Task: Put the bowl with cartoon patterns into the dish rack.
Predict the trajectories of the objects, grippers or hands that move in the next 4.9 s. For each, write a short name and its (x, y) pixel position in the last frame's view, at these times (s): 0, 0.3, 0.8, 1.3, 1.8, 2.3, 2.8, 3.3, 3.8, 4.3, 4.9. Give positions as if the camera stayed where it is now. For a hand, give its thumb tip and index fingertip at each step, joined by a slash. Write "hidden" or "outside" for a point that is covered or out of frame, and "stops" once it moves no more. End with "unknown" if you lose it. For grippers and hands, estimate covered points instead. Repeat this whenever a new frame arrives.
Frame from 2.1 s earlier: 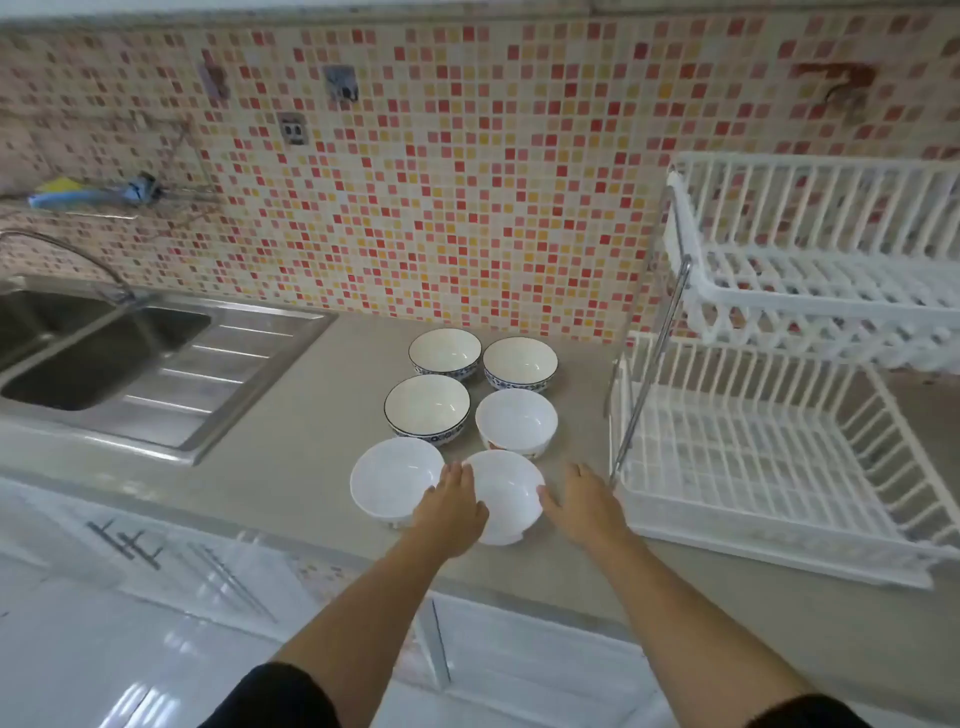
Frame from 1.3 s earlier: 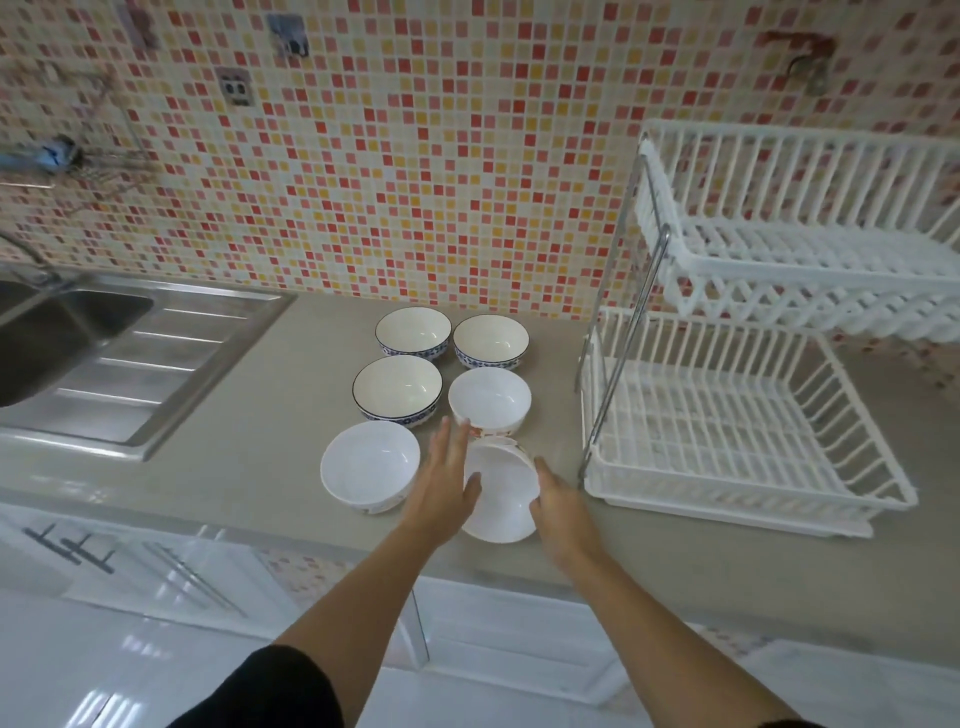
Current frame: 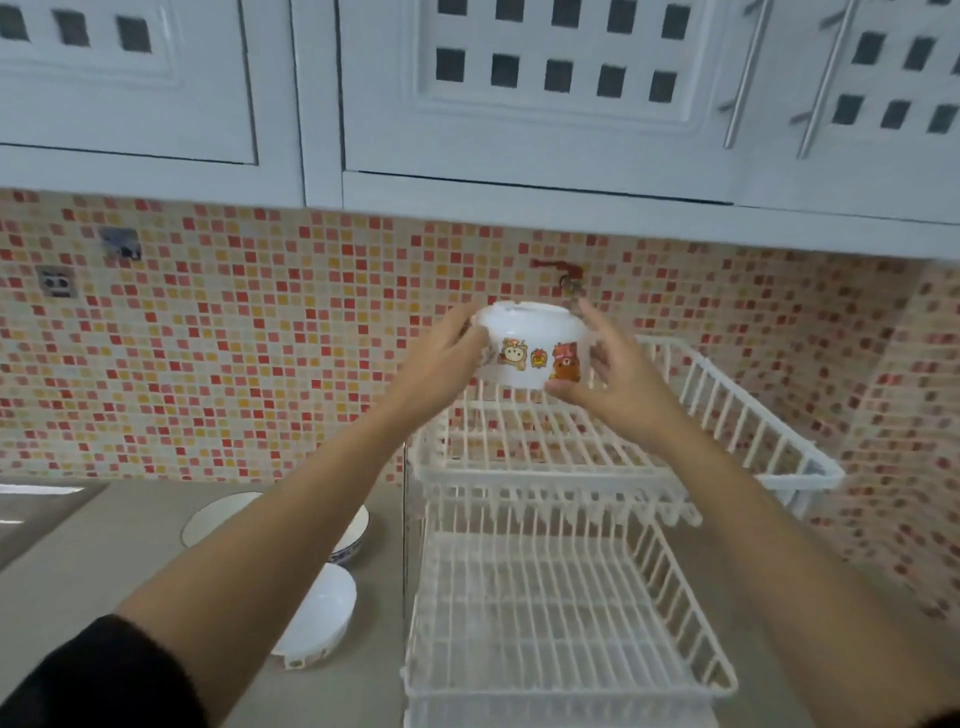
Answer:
white bowl with small cartoon animals: (531, 344) (520, 397) (520, 406) (515, 422) stops
white bowl with cartoon bear and greenery: (159, 720) (159, 720) (159, 720) (159, 720) (159, 720) (182, 721) (183, 645) (340, 339) (524, 349) (519, 382) (520, 394)
left hand: (486, 339)/(495, 326) (493, 379)/(484, 391) (493, 392)/(490, 375) (419, 353)/(412, 328) (74, 582)/(69, 559) outside (17, 716)/(31, 636) (217, 394)/(208, 357) (476, 292)/(498, 321) (511, 312)/(496, 328) (512, 323)/(490, 335)
right hand: (539, 390)/(568, 304) (540, 431)/(535, 355) (539, 448)/(539, 380) (492, 355)/(476, 299) (153, 535)/(197, 485) outside/(191, 694) (128, 676)/(186, 626) (323, 375)/(372, 343) (556, 394)/(562, 320) (549, 422)/(549, 347) (552, 430)/(555, 351)

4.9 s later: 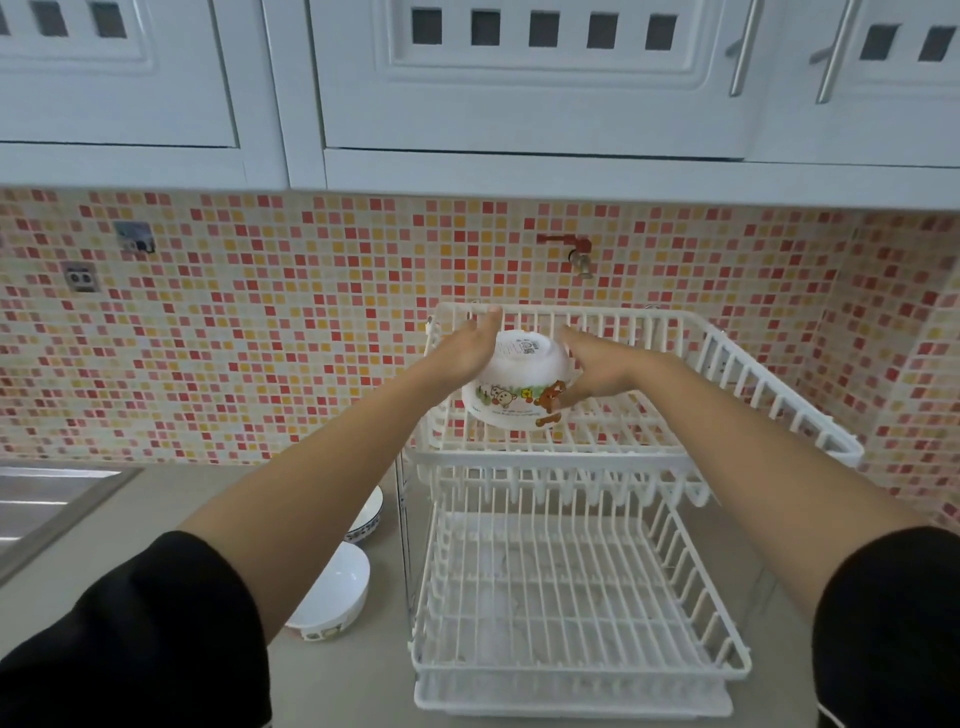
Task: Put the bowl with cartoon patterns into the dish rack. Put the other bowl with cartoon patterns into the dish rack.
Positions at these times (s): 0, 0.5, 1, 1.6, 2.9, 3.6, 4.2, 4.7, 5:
white bowl with cartoon bear and greenery: (330, 591) (330, 591) (330, 591) (329, 590) (203, 426) (526, 343) (523, 388) (522, 387) (537, 386)
left hand: (501, 301)/(485, 315) (285, 311)/(292, 311) (250, 542)/(249, 560) (282, 612)/(275, 620) (92, 442)/(125, 410) (439, 294)/(486, 308) (486, 315)/(477, 318) (423, 296)/(424, 294) (278, 327)/(285, 304)
right hand: (548, 412)/(554, 330) (362, 333)/(383, 292) (324, 510)/(351, 482) (361, 593)/(374, 583) (165, 467)/(245, 394) (534, 408)/(583, 293) (551, 451)/(557, 334) (565, 397)/(566, 294) (395, 344)/(406, 285)

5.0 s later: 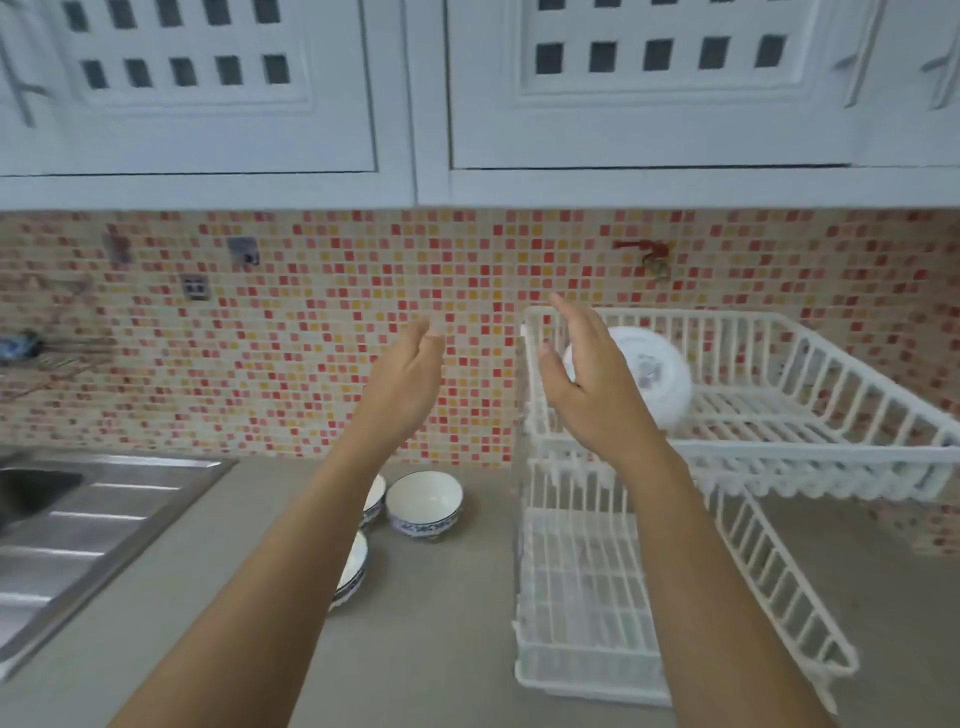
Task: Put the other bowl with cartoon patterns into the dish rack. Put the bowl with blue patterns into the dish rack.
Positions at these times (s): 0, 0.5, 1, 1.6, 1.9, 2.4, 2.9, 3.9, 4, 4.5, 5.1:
bowl with dark blue patterned band: (350, 569) (350, 569) (316, 563) (321, 570) (313, 572) (313, 485) (472, 307) (771, 355) (759, 367) (747, 393) (744, 392)
left hand: (434, 326)/(427, 307) (281, 518)/(273, 508) (289, 578)/(267, 566) (266, 602)/(265, 578) (247, 604)/(258, 573) (211, 443)/(244, 457) (376, 270)/(421, 270) (775, 391)/(759, 315) (765, 400)/(739, 324) (755, 421)/(717, 346) (717, 361)/(718, 321)
right hand: (541, 340)/(546, 288) (340, 503)/(362, 466) (342, 539)/(371, 521) (357, 571)/(354, 564) (355, 575)/(358, 566) (347, 469)/(369, 464) (599, 311)/(563, 304) (837, 403)/(788, 307) (825, 410)/(774, 317) (815, 428)/(750, 356) (823, 371)/(783, 314)

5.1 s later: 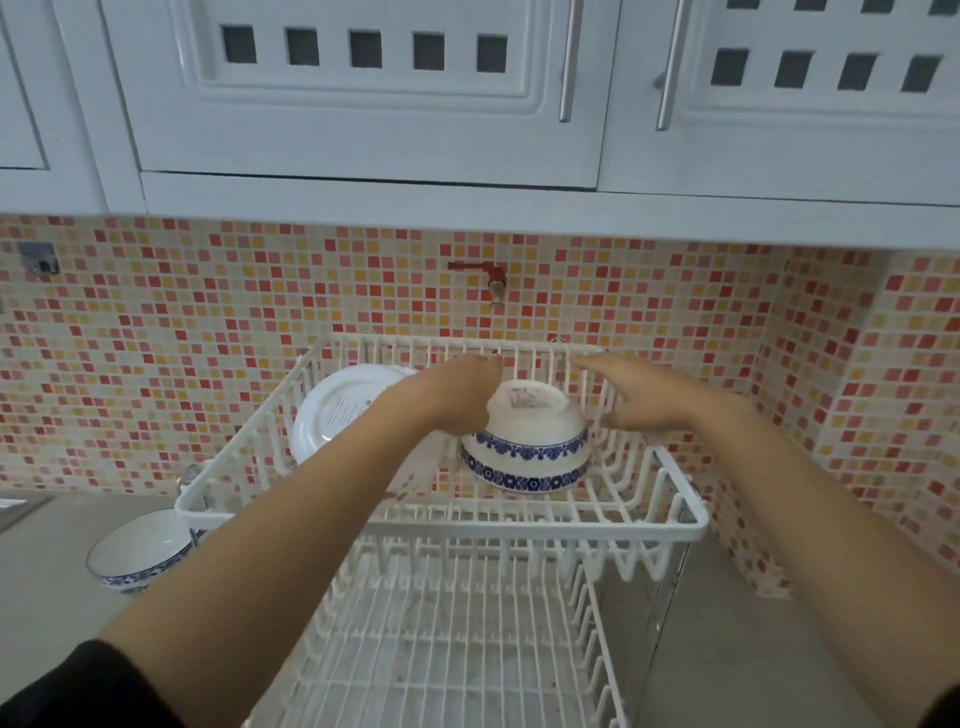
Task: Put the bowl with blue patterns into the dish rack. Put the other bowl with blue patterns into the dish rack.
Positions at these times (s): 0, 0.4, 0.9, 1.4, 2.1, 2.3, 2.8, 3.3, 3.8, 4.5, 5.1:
bowl with blue floral pattern: (139, 551) (139, 551) (139, 551) (139, 551) (233, 547) (226, 559) (147, 620) outside outside (539, 334) (540, 404)
left hand: (477, 405)/(495, 358) (356, 339)/(372, 301) outside (48, 620)/(48, 610) (199, 572)/(195, 586) (189, 563)/(189, 562) (98, 584)/(115, 583) outside outside (522, 371)/(498, 277) (525, 448)/(514, 345)
right hand: (593, 418)/(564, 352) (444, 367)/(442, 313) (22, 421)/(81, 350) (157, 567)/(207, 557) (245, 577)/(266, 564) (240, 596)/(259, 579) (184, 655)/(208, 610) outside outside (555, 385)/(588, 264) (552, 462)/(537, 358)

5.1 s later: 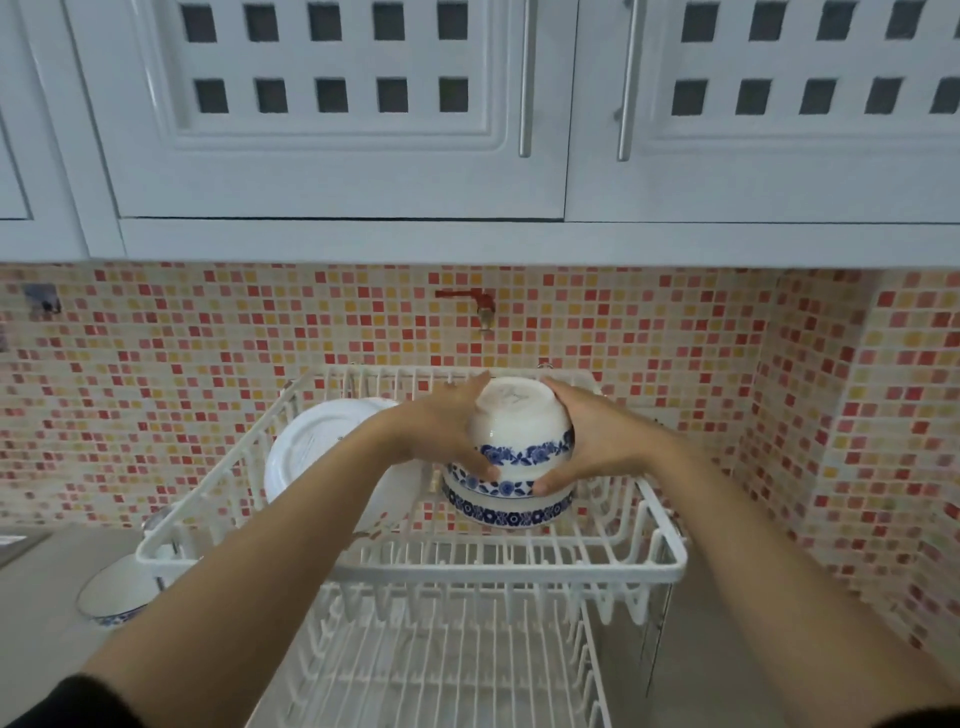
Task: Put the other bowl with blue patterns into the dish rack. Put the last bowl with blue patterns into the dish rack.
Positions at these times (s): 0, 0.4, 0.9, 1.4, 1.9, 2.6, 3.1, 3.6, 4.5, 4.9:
bowl with blue floral pattern: (518, 435) (516, 445) (513, 449) (439, 467) stops
bowl with blue floral pattern: (120, 591) (120, 591) (120, 591) (120, 591) (120, 591) (120, 591) (134, 583) (84, 596) outside (164, 333)
left hand: (502, 482)/(494, 374) (494, 485)/(489, 404) (497, 468)/(490, 378) (277, 386)/(287, 342) outside (47, 610)/(39, 609) (90, 611)/(70, 592) outside/(14, 611) outside outside/(155, 276)
right hand: (529, 496)/(516, 387) (530, 506)/(514, 405) (534, 491)/(540, 384) (306, 402)/(354, 346) outside/(39, 443) (133, 580)/(177, 567) (164, 597)/(187, 584) (127, 618)/(155, 581) outside/(21, 346) (199, 336)/(322, 294)

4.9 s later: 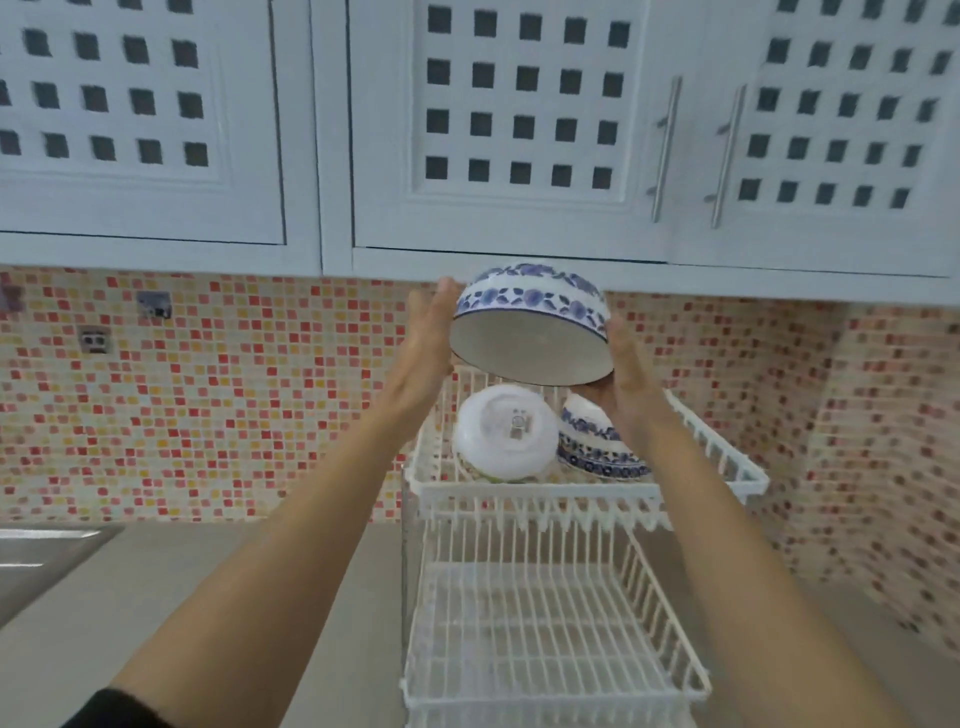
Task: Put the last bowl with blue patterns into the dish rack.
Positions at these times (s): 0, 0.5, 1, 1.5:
bowl with blue floral pattern: (533, 324) (664, 401) (641, 429) (641, 430)
left hand: (474, 276)/(473, 292) (631, 444)/(622, 345) (623, 472)/(611, 376) (615, 473)/(606, 373)
right hand: (610, 323)/(577, 306) (711, 452)/(696, 325) (670, 483)/(649, 374) (670, 483)/(657, 373)

